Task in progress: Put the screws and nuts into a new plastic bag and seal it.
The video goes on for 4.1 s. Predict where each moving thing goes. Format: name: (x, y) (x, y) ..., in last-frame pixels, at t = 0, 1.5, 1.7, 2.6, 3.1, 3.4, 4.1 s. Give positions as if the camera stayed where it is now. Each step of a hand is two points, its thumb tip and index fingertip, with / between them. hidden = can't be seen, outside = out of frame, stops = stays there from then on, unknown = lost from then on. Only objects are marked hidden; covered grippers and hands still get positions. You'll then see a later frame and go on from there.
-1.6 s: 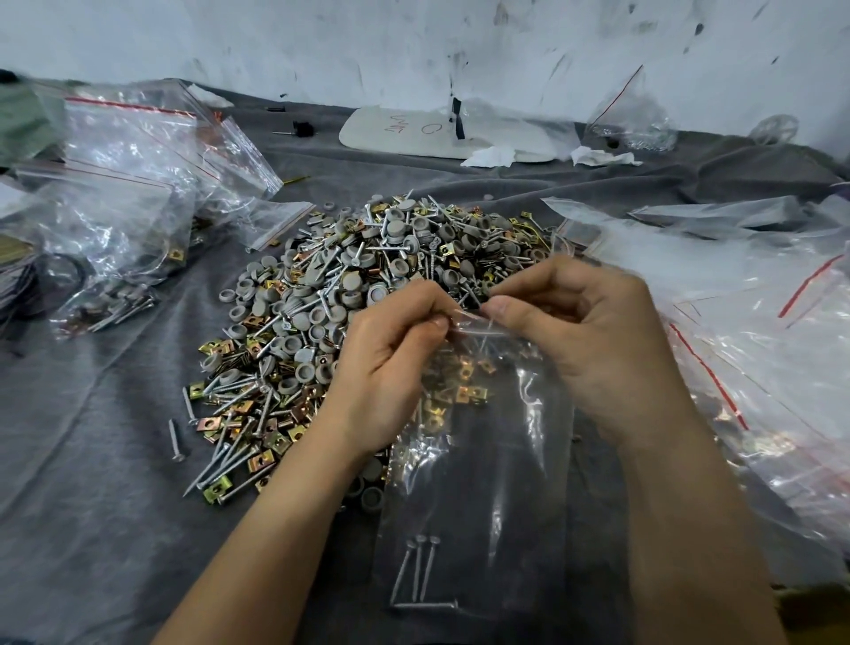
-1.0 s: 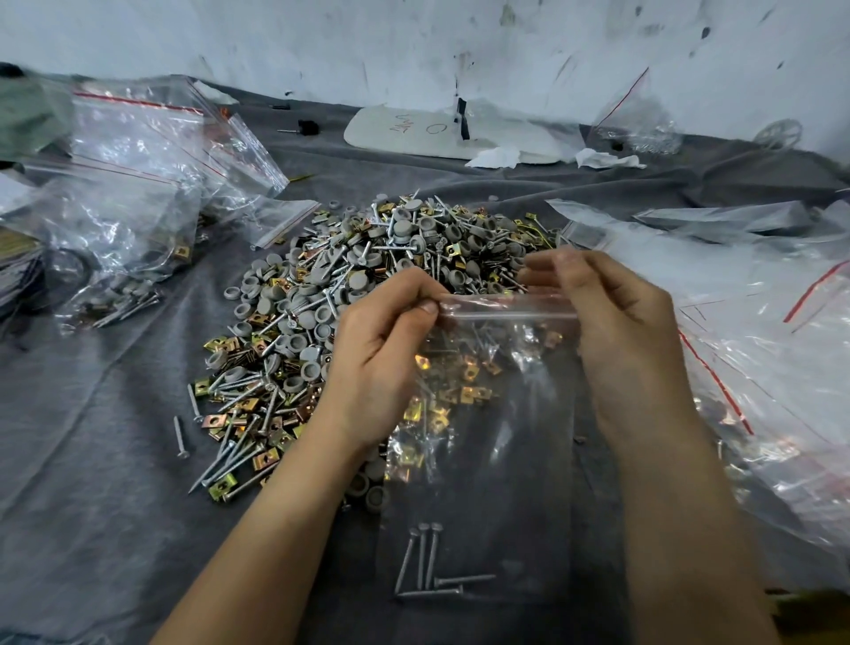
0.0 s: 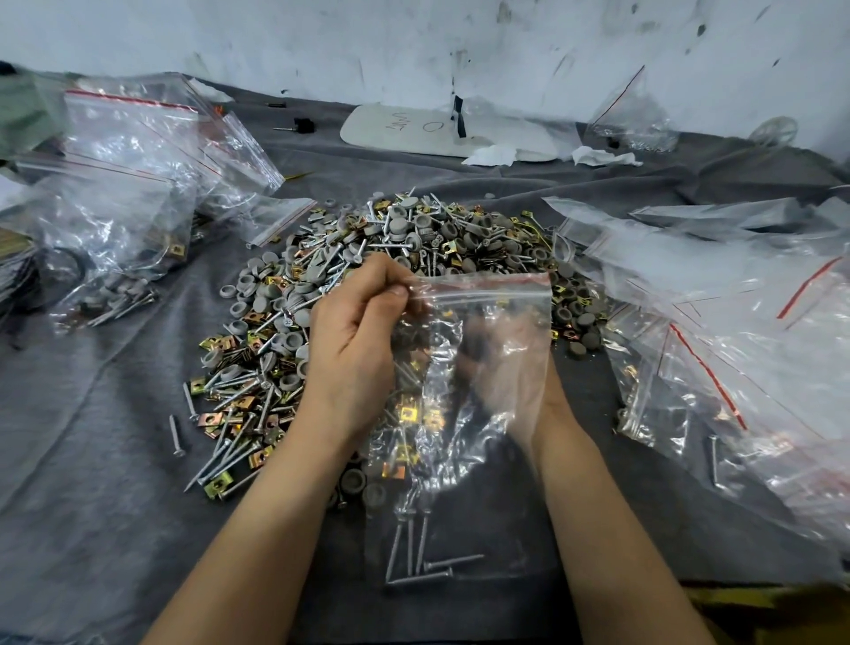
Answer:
clear zip bag with red stripe: (462, 432) (484, 443) (474, 423) (441, 398) (485, 415) (467, 399) (487, 405)
silver screw: hidden (479, 554) (475, 536) (460, 488) (464, 493) (466, 498) (474, 489)
gray plastic cap: hidden hidden hidden (535, 281) (474, 390) (424, 478) (431, 477)
left hand: (395, 285)/(420, 303) (425, 306)/(449, 321) (396, 289)/(423, 300) (367, 275)/(388, 298) (437, 306)/(461, 311) (409, 284)/(432, 286) (428, 302)/(460, 303)
right hand: (492, 321)/(493, 288) (570, 251)/(553, 253) (551, 292)/(540, 297) (536, 283)/(543, 280) (545, 257)/(539, 236) (515, 321)/(512, 314) (557, 260)/(575, 238)

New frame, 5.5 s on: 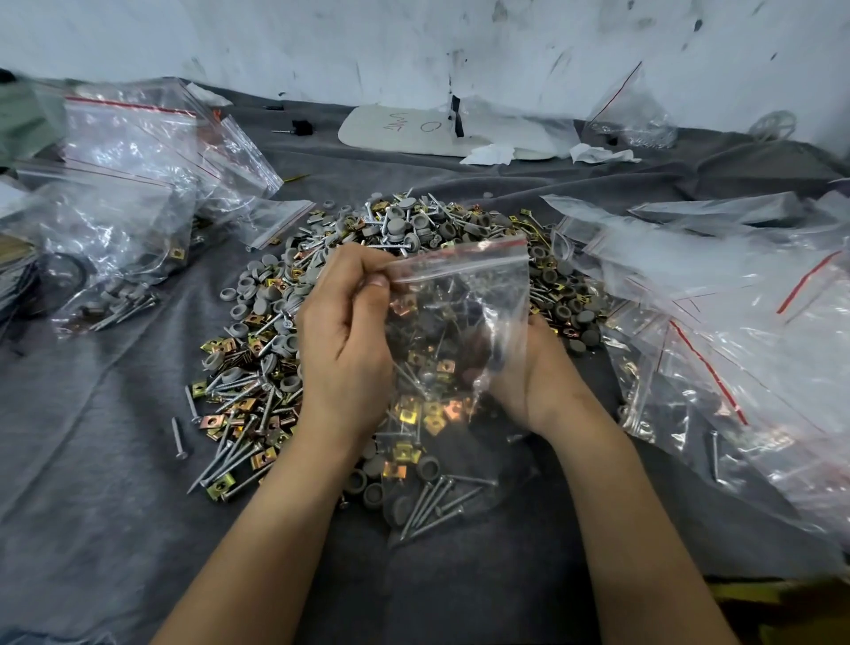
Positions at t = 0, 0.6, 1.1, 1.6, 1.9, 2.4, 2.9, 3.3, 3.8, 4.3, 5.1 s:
clear zip bag with red stripe: (454, 386) (483, 407) (473, 393) (467, 391) (480, 405) (493, 413) (479, 399) (478, 395) (489, 416) (444, 364) (440, 365)
gray plastic cap: hidden hidden hidden hidden (580, 270) (563, 243) hidden hidden hidden hidden hidden
left hand: (374, 276)/(402, 281) (438, 303)/(456, 313) (407, 281)/(429, 280) (406, 276)/(424, 280) (448, 300)/(455, 307) (459, 311)/(469, 319) (434, 292)/(444, 294) (431, 292)/(443, 293) (464, 316)/(472, 322) (367, 259)/(383, 261) (365, 261)/(380, 265)
right hand: (467, 367)/(467, 357) (571, 258)/(584, 242) (603, 273)/(582, 264) (574, 339)/(568, 323) (586, 260)/(580, 239) (567, 246)/(563, 222) (582, 341)/(575, 321) (627, 312)/(610, 298) (523, 274)/(504, 252) (530, 311)/(515, 293) (512, 322)/(516, 302)

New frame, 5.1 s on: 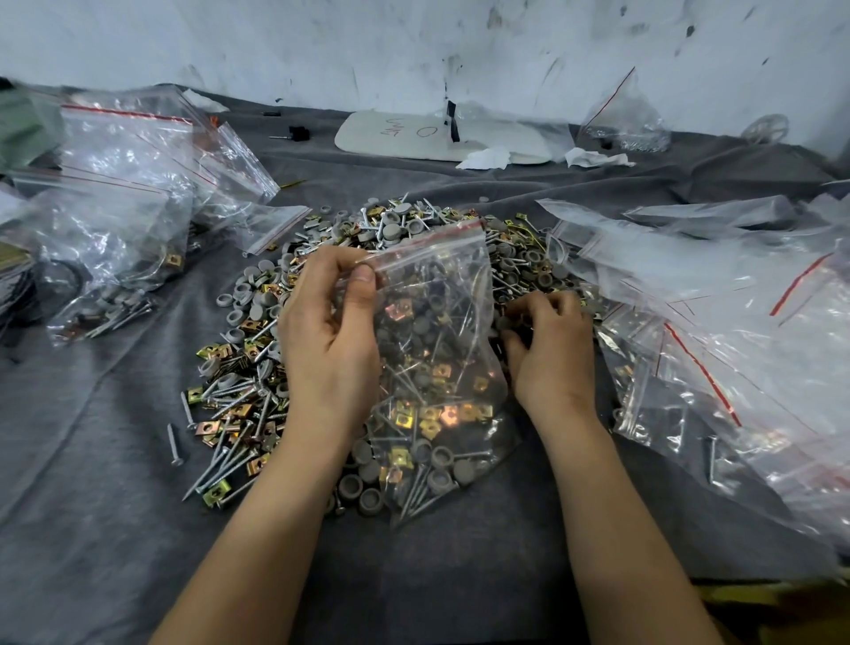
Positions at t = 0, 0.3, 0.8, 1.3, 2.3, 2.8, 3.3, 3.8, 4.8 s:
clear zip bag with red stripe: (436, 370) (438, 372) (445, 371) (482, 385) (440, 360) (456, 363) (490, 382) (456, 358) (482, 371)
left hand: (360, 267)/(375, 271) (362, 263)/(375, 269) (383, 272)/(396, 274) (436, 297)/(452, 293) (364, 261)/(383, 261) (388, 274)/(406, 272) (451, 304)/(459, 305) (384, 278)/(401, 271) (426, 290)/(443, 285)
right hand: (508, 326)/(512, 306) (511, 316)/(519, 308) (521, 271)/(529, 269) (532, 238)/(522, 208) (533, 350)/(523, 337) (533, 316)/(536, 291) (568, 232)/(579, 150) (475, 376)/(473, 361) (566, 279)/(562, 277)

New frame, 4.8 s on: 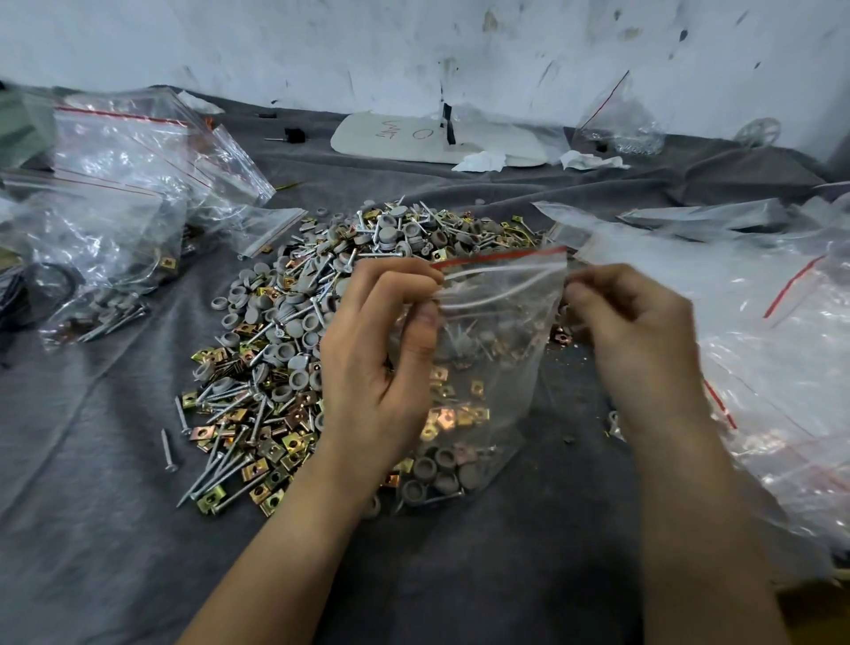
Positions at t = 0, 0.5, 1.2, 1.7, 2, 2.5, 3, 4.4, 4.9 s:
clear zip bag with red stripe: (478, 375) (463, 368) (476, 382) (470, 375) (468, 375) (465, 372) (456, 371) (471, 378) (473, 378)
left hand: (422, 294)/(439, 289) (397, 286)/(414, 281) (433, 300)/(450, 302) (412, 290)/(429, 285) (405, 289)/(424, 283) (401, 285)/(421, 282) (378, 281)/(397, 273) (460, 309)/(459, 295) (469, 310)/(467, 300)
right hand: (562, 282)/(558, 281) (458, 384)/(469, 380) (526, 255)/(512, 238) (514, 321)/(507, 317) (467, 427)/(463, 399) (504, 373)/(492, 362) (452, 424)/(453, 412) (490, 323)/(485, 303) (483, 319)/(487, 302)

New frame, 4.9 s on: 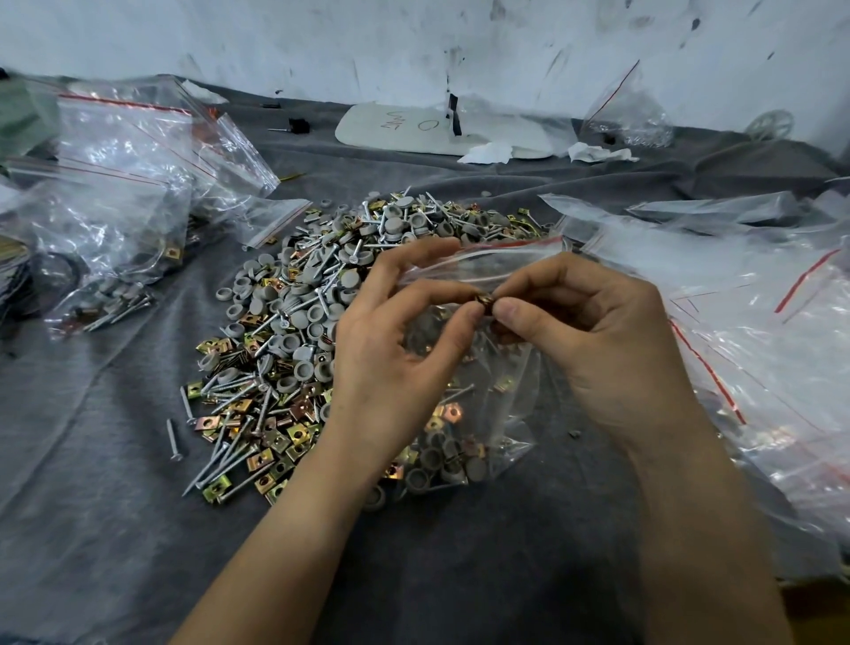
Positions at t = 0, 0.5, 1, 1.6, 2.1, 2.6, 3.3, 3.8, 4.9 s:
clear zip bag with red stripe: (481, 370) (474, 369) (462, 365) (436, 354) (416, 337) (424, 367) (464, 374) (450, 391) (494, 393)
brass square clip nut: (485, 303) (470, 296) (459, 291) hidden hidden hidden hidden hidden hidden
brass square clip nut: hidden hidden hidden hidden hidden hidden (486, 301) (545, 276) (514, 304)
left hand: (477, 301)/(475, 291) (469, 302)/(456, 305) (457, 296)/(439, 300) (371, 256)/(378, 260) (339, 251)/(353, 266) (344, 255)/(357, 263) (471, 301)/(468, 255) (443, 296)/(435, 270) (492, 301)/(508, 294)
right hand: (491, 310)/(496, 293) (476, 300)/(482, 276) (469, 295)/(477, 283) (551, 318)/(537, 309) (489, 435)/(428, 415) (525, 382)/(503, 386) (492, 307)/(483, 301) (545, 278)/(555, 268) (519, 311)/(510, 285)

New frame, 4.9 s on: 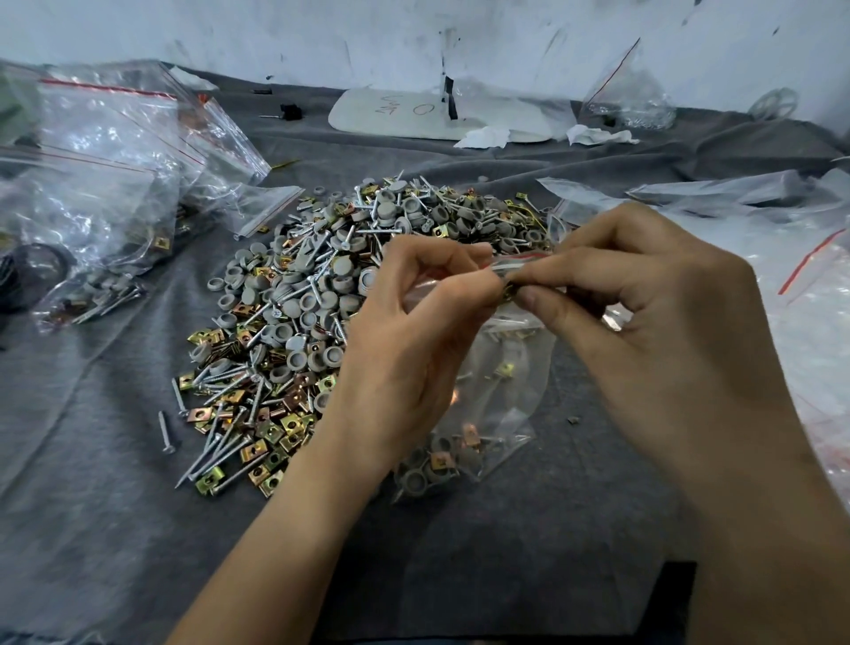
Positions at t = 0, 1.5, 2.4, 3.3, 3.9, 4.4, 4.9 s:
clear zip bag with red stripe: (489, 379) (447, 341) (479, 370) (477, 352) (482, 360) (486, 372) (484, 379)
brass square clip nut: hidden (549, 315) (546, 229) hidden hidden hidden hidden
left hand: (486, 284)/(502, 276) (367, 230)/(370, 214) (467, 297)/(472, 288) (394, 239)/(378, 192) (398, 247)/(369, 180) (431, 289)/(416, 182) (471, 298)/(450, 192)
right hand: (514, 295)/(505, 268) (549, 318)/(547, 288) (545, 236)/(565, 205) (581, 259)/(583, 266) (579, 273)/(587, 287) (550, 298)/(538, 294) (516, 324)/(513, 312)

